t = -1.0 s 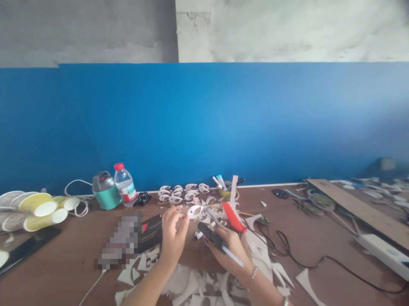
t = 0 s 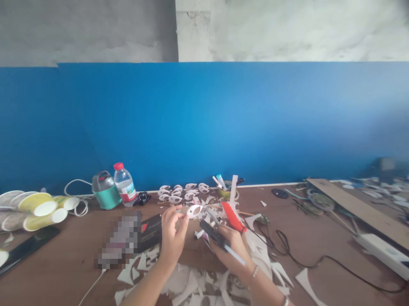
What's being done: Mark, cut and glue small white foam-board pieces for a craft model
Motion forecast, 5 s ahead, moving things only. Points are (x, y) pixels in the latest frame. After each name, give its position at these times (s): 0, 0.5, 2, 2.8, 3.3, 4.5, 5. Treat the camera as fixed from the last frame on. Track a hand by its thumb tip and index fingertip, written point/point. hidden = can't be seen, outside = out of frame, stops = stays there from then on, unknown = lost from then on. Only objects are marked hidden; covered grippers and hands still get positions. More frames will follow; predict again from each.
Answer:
small white foam-board model piece: (194, 210) (194, 210) (194, 212) (197, 215) (196, 214) (199, 217) (203, 223)
black hot glue gun: (216, 235) (217, 234) (260, 226) stops
left hand: (185, 216)/(186, 219) (185, 216)/(186, 219) (186, 217)/(186, 220) (190, 218)/(191, 221) (190, 217)/(189, 220) (194, 218)/(193, 222) (198, 224)/(197, 229)
right hand: (212, 236)/(216, 245) (213, 235)/(217, 245) (213, 248)/(214, 240) (215, 230)/(211, 232) (220, 222)/(223, 227) (210, 232)/(212, 227) (210, 236)/(216, 225)

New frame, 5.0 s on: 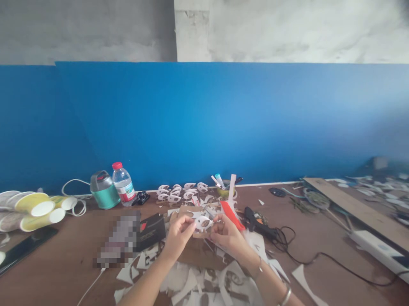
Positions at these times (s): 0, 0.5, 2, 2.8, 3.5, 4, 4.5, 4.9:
right hand: (209, 234)/(214, 224) (209, 235)/(214, 224) (211, 227)/(213, 230) stops

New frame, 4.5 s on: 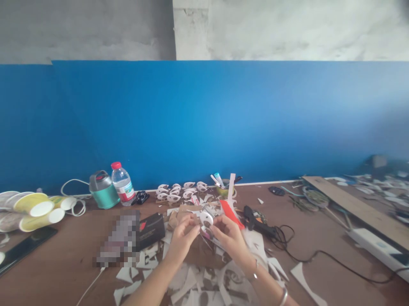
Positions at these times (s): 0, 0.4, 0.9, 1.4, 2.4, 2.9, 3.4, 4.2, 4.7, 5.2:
small white foam-board model piece: (206, 218) (206, 218) (207, 218) (206, 219) (191, 211) (189, 210) (192, 211) stops
black hot glue gun: (256, 224) (256, 224) (256, 224) (256, 224) (255, 220) (217, 231) (210, 236) stops
left hand: (200, 225)/(201, 225) (200, 225)/(201, 225) (198, 224)/(199, 228) (205, 237)/(206, 227) (187, 213)/(188, 210) stops
right hand: (209, 224)/(212, 229) (208, 226)/(212, 229) (210, 223)/(213, 228) (207, 227)/(211, 230) (260, 224)/(258, 218) (215, 234)/(216, 236) (210, 240)/(207, 241) (211, 241)/(209, 241) stops

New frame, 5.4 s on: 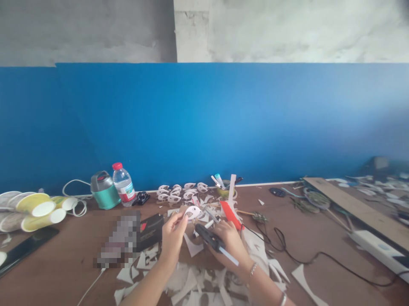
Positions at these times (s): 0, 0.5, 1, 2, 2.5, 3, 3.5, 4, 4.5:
small white foam-board model piece: (192, 212) (192, 212) (191, 212) (192, 212) (192, 212) (196, 216) (200, 218) stops
black hot glue gun: (211, 238) (213, 235) (214, 234) (263, 226) (258, 224) stops
left hand: (187, 216)/(188, 213) (186, 215)/(188, 213) (187, 215)/(187, 212) (188, 215)/(188, 214) (188, 215)/(189, 213) (193, 215)/(193, 216) (196, 219)/(197, 219) (198, 220)/(197, 221) (202, 226)/(200, 219)
right hand: (211, 243)/(210, 242) (213, 239)/(214, 241) (215, 240)/(214, 240) (244, 221)/(234, 214) (216, 227)/(210, 229) (207, 231)/(206, 234) (207, 229)/(211, 224) stops

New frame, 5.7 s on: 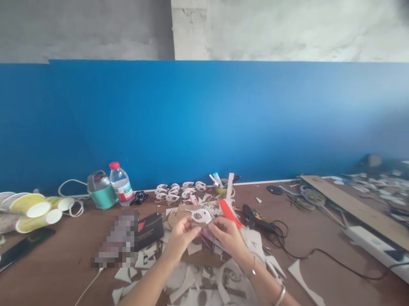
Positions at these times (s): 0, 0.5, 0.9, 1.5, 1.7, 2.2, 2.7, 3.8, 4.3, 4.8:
left hand: (203, 227)/(201, 218) (202, 225)/(200, 219) (202, 226)/(196, 213) (202, 227)/(196, 213) (202, 229)/(196, 214) (205, 229)/(199, 215) (206, 229)/(208, 227) (205, 227)/(205, 230) (204, 226)/(205, 231) (199, 221)/(202, 229)
right hand: (207, 223)/(209, 231) (207, 223)/(209, 232) (207, 224)/(209, 233) (207, 225)/(210, 235) (206, 226)/(210, 235) (203, 228)/(205, 232) (203, 229)/(204, 234) (204, 227)/(207, 235) (205, 225)/(209, 234) (207, 229)/(204, 222)

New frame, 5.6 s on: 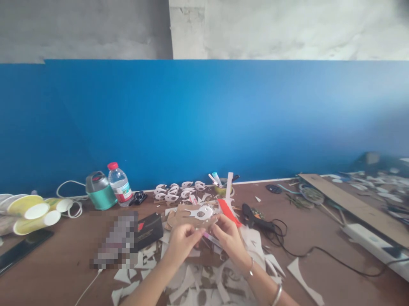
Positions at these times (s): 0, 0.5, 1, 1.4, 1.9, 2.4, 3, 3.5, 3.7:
small white foam-board model piece: (203, 212) (202, 224) (203, 219) (204, 216) (205, 217) (202, 221) (191, 215) (190, 218) (190, 218)
white marker with pink tip: (213, 240) (213, 240) (213, 240) (213, 240) (213, 240) (213, 240) (210, 237) (215, 219) (212, 222)
left hand: (203, 227)/(199, 242) (203, 235)/(199, 235) (198, 230)/(201, 231) (199, 225)/(201, 226) (194, 222)/(192, 213) (202, 226)/(202, 222) (190, 216)/(190, 219) stops
right hand: (209, 222)/(210, 227) (207, 225)/(206, 230) (209, 228)/(208, 231) (209, 219)/(208, 216) (211, 218)/(209, 218) (208, 222)/(206, 222) (208, 233)/(206, 236) (213, 217)/(213, 227) (211, 219)/(211, 230)

